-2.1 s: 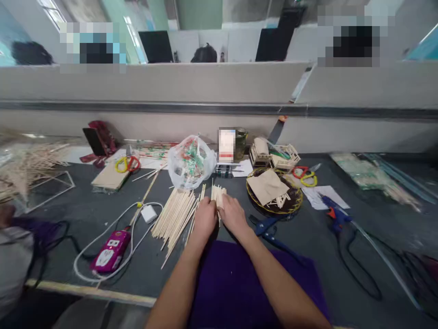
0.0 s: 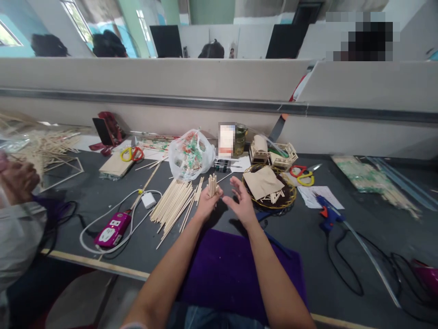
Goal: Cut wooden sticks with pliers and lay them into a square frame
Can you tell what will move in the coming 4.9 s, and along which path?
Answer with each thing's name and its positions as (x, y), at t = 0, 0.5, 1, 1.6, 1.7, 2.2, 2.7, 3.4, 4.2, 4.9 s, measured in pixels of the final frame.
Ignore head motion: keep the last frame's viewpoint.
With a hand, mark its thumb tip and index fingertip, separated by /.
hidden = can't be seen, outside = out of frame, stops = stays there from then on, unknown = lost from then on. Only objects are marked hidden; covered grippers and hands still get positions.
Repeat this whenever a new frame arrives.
bundle of short wooden sticks: (212, 187) (216, 192) (182, 192) (186, 197) (186, 196) (190, 204) (209, 204) (211, 204) (210, 203) (208, 196)
short wooden stick: (224, 177) (224, 177) (218, 184) (218, 192) (216, 193) (243, 194) (266, 203) (268, 179) (269, 159) (267, 155)
stack of flat wooden stick panels: (264, 182) (264, 182) (264, 182) (264, 182) (264, 182) (264, 182) (264, 182) (261, 173) (270, 169) (258, 173)
left hand: (224, 190)/(221, 191) (224, 198)/(222, 197) (191, 190)/(190, 193) (185, 207)/(183, 209) (189, 204)/(187, 206) (197, 191)/(194, 192) (223, 201)/(217, 201) (223, 202)/(217, 199) (216, 203)/(207, 186) (224, 203)/(219, 189)
right hand: (224, 196)/(231, 178) (214, 199)/(213, 188) (210, 192)/(210, 193) (227, 207)/(225, 199) (226, 209)/(224, 201) (242, 209)/(239, 210) (267, 209)/(267, 210) (266, 182)/(264, 182) (273, 170)/(279, 167) (267, 170)/(267, 170)

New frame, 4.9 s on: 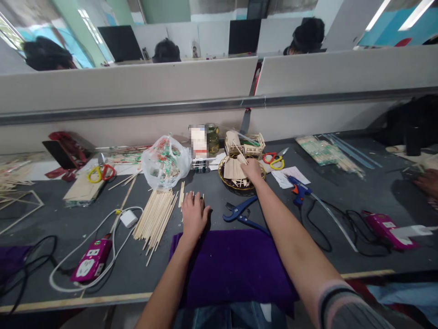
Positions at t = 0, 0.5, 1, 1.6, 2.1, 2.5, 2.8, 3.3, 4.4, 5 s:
short wooden stick: (240, 151) (251, 142) (257, 143) (236, 178) (216, 209) (225, 184) (219, 178) (220, 183) (209, 199) (209, 193)
stack of flat wooden stick panels: (235, 168) (239, 168) (237, 169) (231, 187) (224, 200) (207, 187) (218, 178) (217, 171) (216, 176) (216, 176)
left hand: (208, 204)/(201, 192) (228, 170)/(225, 165) (231, 172)/(225, 170) (229, 184)/(223, 178) (220, 192)/(220, 193) (203, 181)/(200, 182) (215, 177)/(210, 175) (214, 176)/(211, 174) (204, 213)/(205, 210) (186, 199)/(183, 199)
right hand: (243, 164)/(243, 164) (245, 163)/(240, 162) (245, 164)/(244, 162) (235, 186)/(235, 178) (233, 207)/(224, 199) (239, 189)/(238, 185) (234, 179)/(233, 180) (233, 184)/(232, 181) (219, 206)/(215, 206) (217, 203)/(212, 198)

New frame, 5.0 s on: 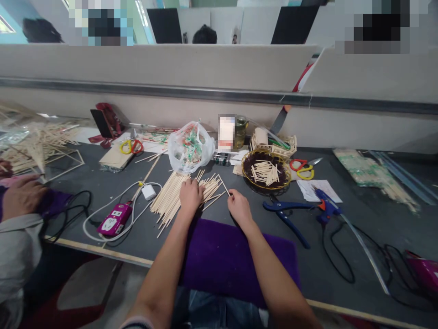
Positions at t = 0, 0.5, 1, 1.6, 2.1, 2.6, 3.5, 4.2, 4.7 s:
short wooden stick: (224, 186) (224, 182) (225, 178) (226, 179) (232, 179) (232, 178) (243, 176) (227, 180) (219, 174)
long wooden stick: hidden hidden hidden (222, 179) (227, 175) (227, 176) (223, 185) (224, 189) (215, 183)
left hand: (202, 186)/(199, 185) (186, 196)/(185, 197) (178, 195)/(179, 199) (228, 186)/(227, 183) (218, 183)/(220, 184) (212, 199)/(211, 202) (225, 189)/(227, 190) (231, 188)/(232, 187) (217, 181)/(218, 180)

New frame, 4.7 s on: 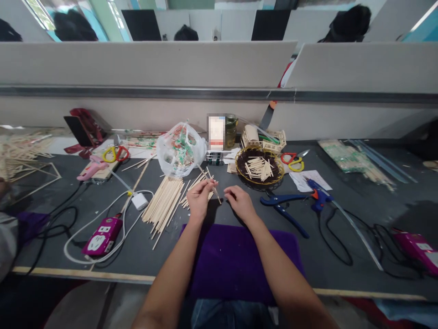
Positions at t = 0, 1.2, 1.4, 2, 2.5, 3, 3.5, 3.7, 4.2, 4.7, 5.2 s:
long wooden stick: (211, 185) (223, 183) (227, 183) (226, 183) (222, 189) (225, 192) (232, 198) (234, 201) (234, 203) (234, 205) (234, 200)
blue cutting pliers: (277, 204) (277, 204) (277, 204) (277, 204) (272, 203) (238, 203) (236, 208) stops
left hand: (213, 182)/(214, 181) (224, 191)/(226, 191) (227, 194)/(229, 193) (228, 193)/(229, 192) (226, 195)/(226, 193) (224, 202)/(226, 204) (225, 205)/(228, 210) (226, 207)/(228, 213) (224, 207)/(225, 215) (221, 207)/(223, 216) (225, 209)/(224, 215)
right hand: (226, 195)/(222, 193) (224, 188)/(220, 185) (226, 188)/(221, 189) (269, 206)/(273, 184) (278, 211)/(271, 198) (245, 209)/(236, 195) (241, 210)/(235, 200) (241, 210)/(234, 199) (241, 211)/(234, 201) (240, 212)/(233, 205) (239, 214)/(232, 207)

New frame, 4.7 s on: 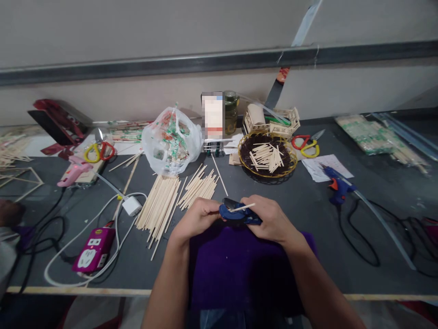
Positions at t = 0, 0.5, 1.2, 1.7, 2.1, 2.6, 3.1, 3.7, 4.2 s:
long wooden stick: (240, 208) (239, 201) (242, 184) (241, 187) stops
blue cutting pliers: (240, 214) (240, 210) (244, 196) (242, 199) stops
left hand: (224, 213)/(228, 222) (228, 213)/(228, 220) (228, 195)/(230, 190) (227, 198)/(236, 198) (233, 199)/(234, 206) (230, 195)/(230, 198) (233, 197)/(233, 207) (233, 197)/(232, 206) (232, 196)/(228, 207)
right hand: (247, 215)/(239, 207) (246, 216)/(237, 209) (245, 206)/(243, 202) (243, 211)/(240, 208) stops

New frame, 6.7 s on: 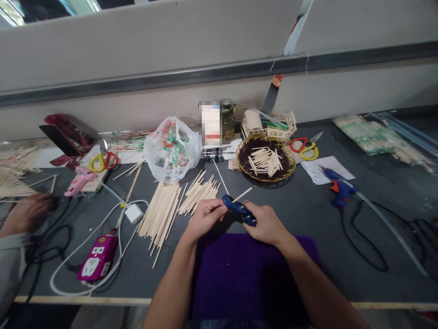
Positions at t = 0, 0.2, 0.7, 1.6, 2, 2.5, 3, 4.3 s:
long wooden stick: (237, 198) (237, 197) (238, 203) (243, 198) (245, 201) (231, 205) hidden (209, 200)
blue cutting pliers: (240, 210) (240, 209) (241, 216) (254, 212) stops
left hand: (231, 207)/(223, 217) (230, 205)/(225, 216) (232, 210)/(231, 216) (233, 205)/(237, 205) (235, 206)/(240, 208) (236, 205)/(240, 209) (200, 190)/(202, 190) (179, 208)/(177, 209)
right hand: (245, 221)/(242, 216) (245, 220)/(242, 217) (248, 220)/(239, 207) (244, 199)/(240, 192) (245, 200)/(243, 200) (257, 190)/(255, 196) (275, 163)/(273, 164) (228, 194)/(227, 194)

